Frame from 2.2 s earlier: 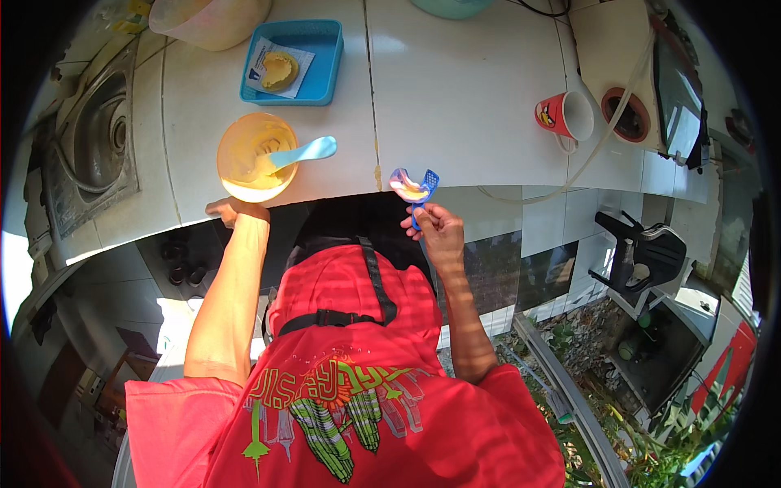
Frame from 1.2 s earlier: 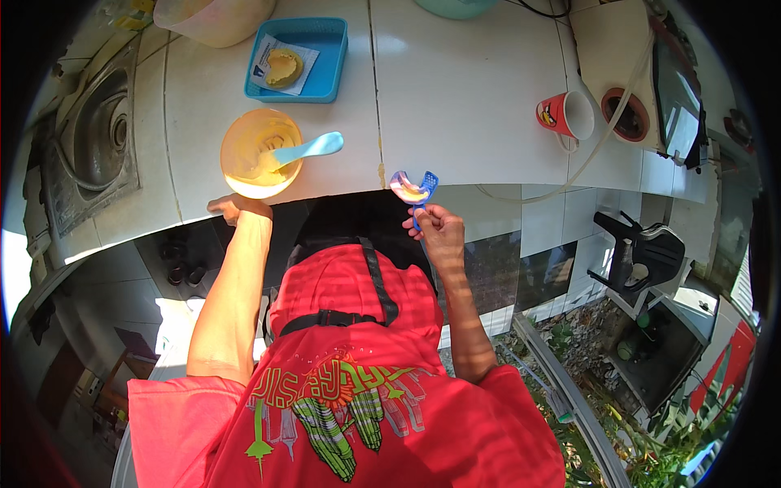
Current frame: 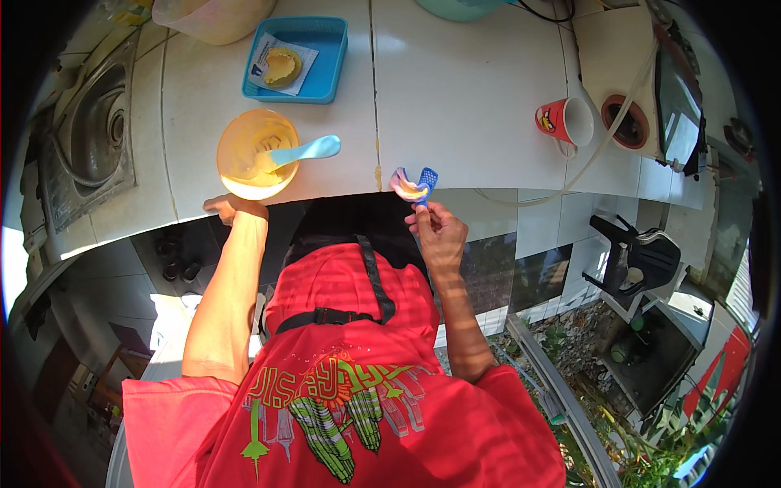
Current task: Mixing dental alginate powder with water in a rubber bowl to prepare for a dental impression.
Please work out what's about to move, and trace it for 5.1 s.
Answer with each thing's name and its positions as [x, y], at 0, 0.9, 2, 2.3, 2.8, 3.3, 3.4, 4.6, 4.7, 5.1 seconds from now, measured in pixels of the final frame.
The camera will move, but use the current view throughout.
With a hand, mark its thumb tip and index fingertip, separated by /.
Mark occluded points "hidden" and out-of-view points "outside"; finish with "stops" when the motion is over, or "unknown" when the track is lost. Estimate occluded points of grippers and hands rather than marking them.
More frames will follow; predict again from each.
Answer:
left hand: [230, 188]/[211, 205] [226, 194]/[209, 208] [223, 197]/[210, 208] [223, 196]/[211, 206] [223, 193]/[214, 201] [222, 192]/[221, 201] [221, 191]/[222, 201] stops

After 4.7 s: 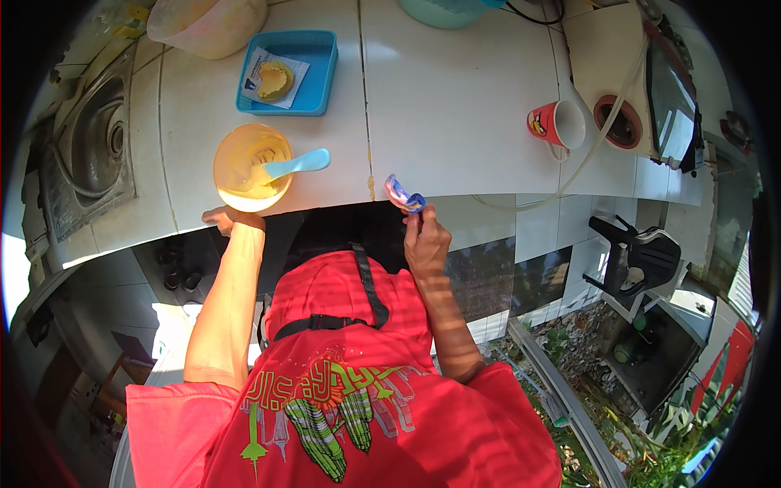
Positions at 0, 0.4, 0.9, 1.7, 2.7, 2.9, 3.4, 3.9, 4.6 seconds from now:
blue dental impression tray with pink mold: [406, 199] [405, 199] [407, 190] [408, 188] [410, 188] [409, 185] [409, 184] [416, 175] [401, 202]
left hand: [215, 204]/[219, 211] [215, 204]/[219, 210] [214, 206]/[220, 210] [222, 204]/[215, 214] [215, 210]/[217, 219] [214, 210]/[218, 219] [210, 210]/[219, 218] [209, 212]/[231, 210] [216, 213]/[248, 197]
right hand: [411, 210]/[414, 206] [413, 211]/[413, 207] [405, 203]/[397, 208] [405, 206]/[397, 207] [428, 208]/[430, 201] [426, 200]/[419, 200] [421, 200]/[412, 204] [422, 193]/[412, 198] [374, 140]/[369, 121]

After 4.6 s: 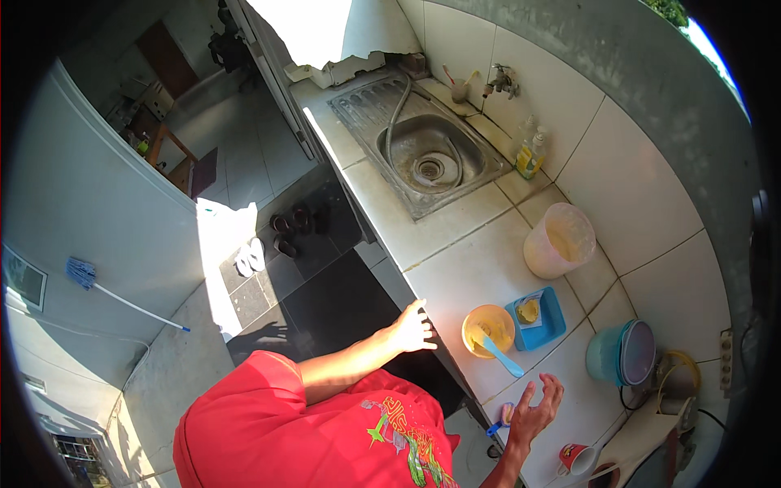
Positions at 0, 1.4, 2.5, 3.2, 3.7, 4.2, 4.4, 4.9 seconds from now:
orange rubber mixing bowl: [488, 331] [477, 335] [439, 293] [403, 272] [421, 296] [437, 299] [443, 305] [444, 309]
light blue mixing spatula: [498, 353] [488, 346] [443, 319] [433, 324] [484, 333] [460, 337] [464, 318] [452, 333]
left hand: [427, 301]/[433, 316] [471, 310]/[485, 324] [423, 281]/[447, 279] [384, 251]/[413, 246] [395, 258]/[425, 259] [405, 261]/[436, 264] [413, 267]/[444, 272] [416, 268]/[450, 276]
right hand: [533, 388]/[541, 380] [497, 363]/[498, 352] [458, 348]/[447, 328] [446, 357]/[452, 344] [499, 372]/[503, 352] [474, 363]/[473, 347] [485, 361]/[485, 338] [480, 376]/[473, 353]

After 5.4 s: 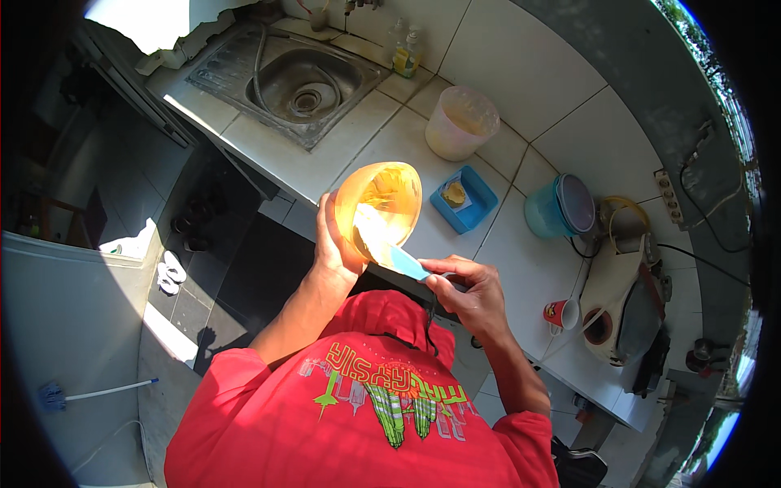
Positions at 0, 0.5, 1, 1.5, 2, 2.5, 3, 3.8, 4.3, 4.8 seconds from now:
orange rubber mixing bowl: [377, 211] [380, 190] [420, 218] [406, 220] [344, 229] [331, 236] [322, 240] [407, 248] [398, 252] [388, 256]
light blue mixing spatula: [403, 261] [410, 267] [453, 267] [426, 292] [495, 328] [485, 313] [483, 309] [448, 273] [420, 282] [398, 289]
left hand: [332, 189]/[364, 188] [330, 180]/[364, 172] [366, 183]/[399, 177] [373, 215]/[374, 190] [313, 213]/[334, 206] [301, 223]/[320, 214] [292, 229]/[310, 219] [395, 239]/[420, 241] unknown
right hand: [431, 281]/[421, 266] [440, 307]/[436, 288] [482, 290]/[478, 265] [453, 310]/[443, 293] [493, 341]/[500, 332] [487, 329]/[493, 318] [485, 329]/[490, 317] [443, 304]/[452, 279] [468, 314]/[461, 315] [468, 318]/[460, 317]

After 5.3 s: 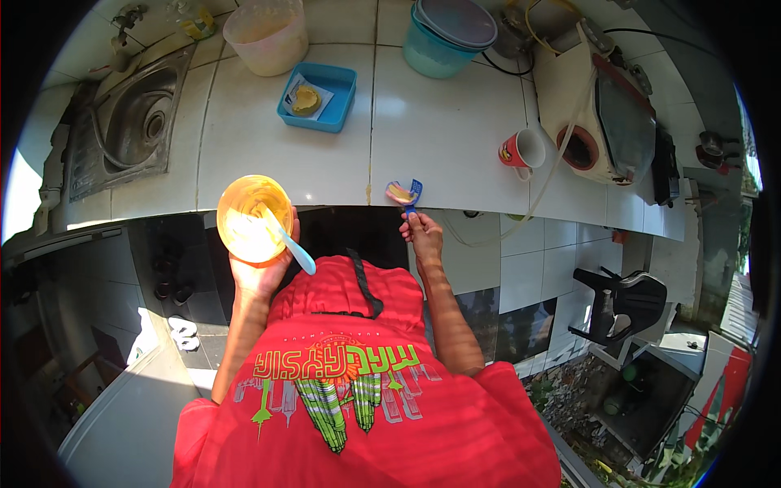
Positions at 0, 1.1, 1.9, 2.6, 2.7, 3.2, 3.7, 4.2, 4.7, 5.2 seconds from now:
orange rubber mixing bowl: [255, 220] [241, 225] [273, 211] [285, 193] [284, 194] [271, 187] [253, 176] [255, 191] [247, 222] [239, 241]
light blue mixing spatula: [289, 242] [275, 244] [310, 232] [296, 208] [301, 219] [324, 208] [344, 233] [319, 231] [405, 213] [407, 201]
blue dental impression tray with pink mold: [404, 195] [394, 187] [388, 190] stops
left hand: [241, 218]/[268, 199] [225, 223]/[254, 203] [241, 213]/[262, 195] [237, 183]/[263, 169] [239, 183]/[264, 169] [229, 187]/[252, 168] [202, 181]/[220, 163] [193, 196]/[219, 170] [209, 231]/[222, 209] [202, 255]/[216, 234]
right hand: [410, 212]/[402, 215] [396, 207]/[387, 210] [358, 242]/[365, 235] [347, 226]/[324, 209] [349, 234]/[327, 218] [354, 233]/[342, 217] [382, 259]/[364, 233] [349, 237]/[332, 211] [423, 235]/[418, 224] [421, 216]/[420, 201]

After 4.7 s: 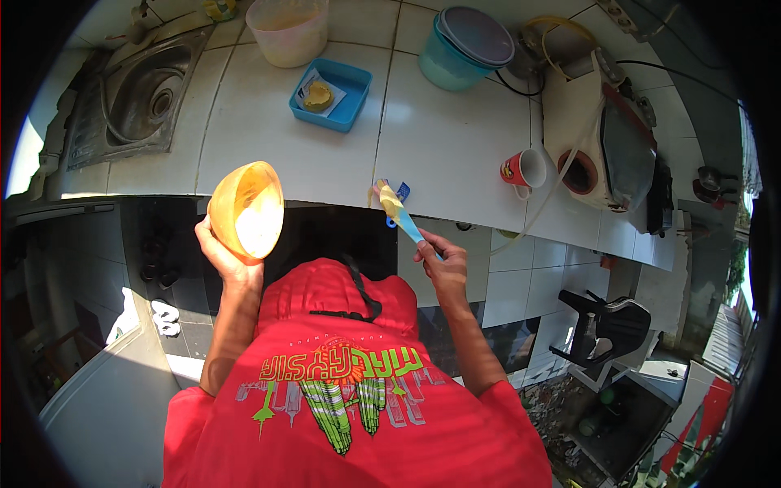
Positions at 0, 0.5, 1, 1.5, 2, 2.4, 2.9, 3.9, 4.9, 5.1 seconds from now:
orange rubber mixing bowl: [246, 211] [236, 230] [233, 234] [254, 223] [288, 199] [279, 175] [278, 178] [286, 179] [257, 200] [256, 203]
light blue mixing spatula: [404, 220] [408, 207] [400, 200] [405, 200] [318, 231] [361, 236] [366, 244] [291, 175] [289, 234] [287, 239]
left hand: [207, 215]/[223, 195] [197, 239]/[214, 220] [197, 246]/[211, 226] [222, 225]/[240, 208] [260, 195]/[283, 184] [251, 174]/[278, 158] [246, 173]/[274, 157] [239, 169]/[264, 160] [239, 190]/[275, 173] [237, 195]/[272, 179]
right hand: [420, 242]/[416, 231] [420, 224]/[420, 209] [416, 221]/[413, 205] [422, 221]/[422, 206] [344, 252]/[334, 230] [381, 263]/[378, 235] [389, 265]/[386, 250] [342, 220]/[327, 187] [403, 223]/[409, 224] [391, 213]/[383, 216]

